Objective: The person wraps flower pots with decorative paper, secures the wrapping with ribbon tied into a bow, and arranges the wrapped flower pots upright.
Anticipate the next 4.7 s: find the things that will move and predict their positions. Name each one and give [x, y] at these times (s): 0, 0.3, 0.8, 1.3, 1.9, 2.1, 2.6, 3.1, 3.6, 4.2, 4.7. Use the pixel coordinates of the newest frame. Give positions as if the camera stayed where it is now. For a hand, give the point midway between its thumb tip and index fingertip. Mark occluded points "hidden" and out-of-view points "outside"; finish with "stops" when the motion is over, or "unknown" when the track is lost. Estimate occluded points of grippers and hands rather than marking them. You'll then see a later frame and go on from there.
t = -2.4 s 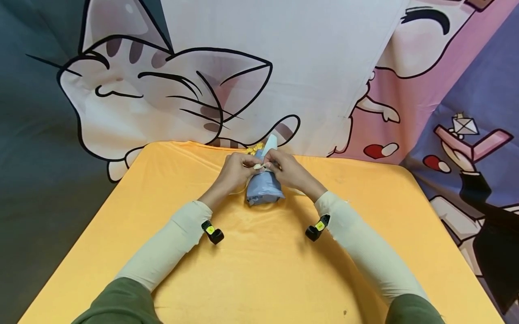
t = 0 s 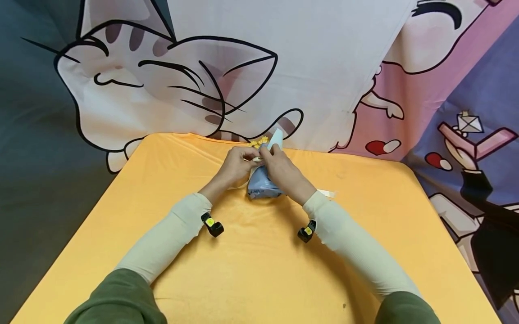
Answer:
yellow flower pot wrapped in blue paper: [261, 175] [261, 175] [261, 175] [261, 175] [261, 175] [261, 175] [261, 175] [268, 169] [269, 169] [268, 169] [268, 157]
cream ribbon: [257, 160] [259, 161] [268, 163] [271, 162] [267, 163] stops
left hand: [263, 161] [263, 162] [262, 161] [262, 159] [251, 163] [248, 165] [247, 166] [245, 163] [250, 166] [260, 167] [261, 155]
right hand: [264, 159] [266, 161] [270, 158] [279, 160] [289, 163] [289, 167] [289, 172] [288, 168] [288, 164] [269, 168] [271, 156]

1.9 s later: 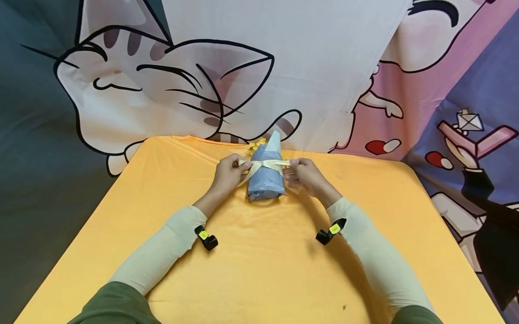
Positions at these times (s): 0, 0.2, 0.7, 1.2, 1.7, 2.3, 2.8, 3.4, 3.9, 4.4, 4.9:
yellow flower pot wrapped in blue paper: [266, 171] [266, 171] [266, 171] [265, 171] [266, 171] [265, 171] [265, 158] stops
cream ribbon: [265, 164] [265, 165] [265, 166] [264, 165] [265, 165] [265, 164] [265, 163] [262, 174] stops
left hand: [249, 164] [247, 166] [245, 168] [244, 165] [249, 167] [258, 168] [260, 156] [255, 158] [256, 162] stops
right hand: [288, 164] [287, 168] [288, 173] [287, 169] [287, 165] [268, 169] [269, 158] [270, 159] stops

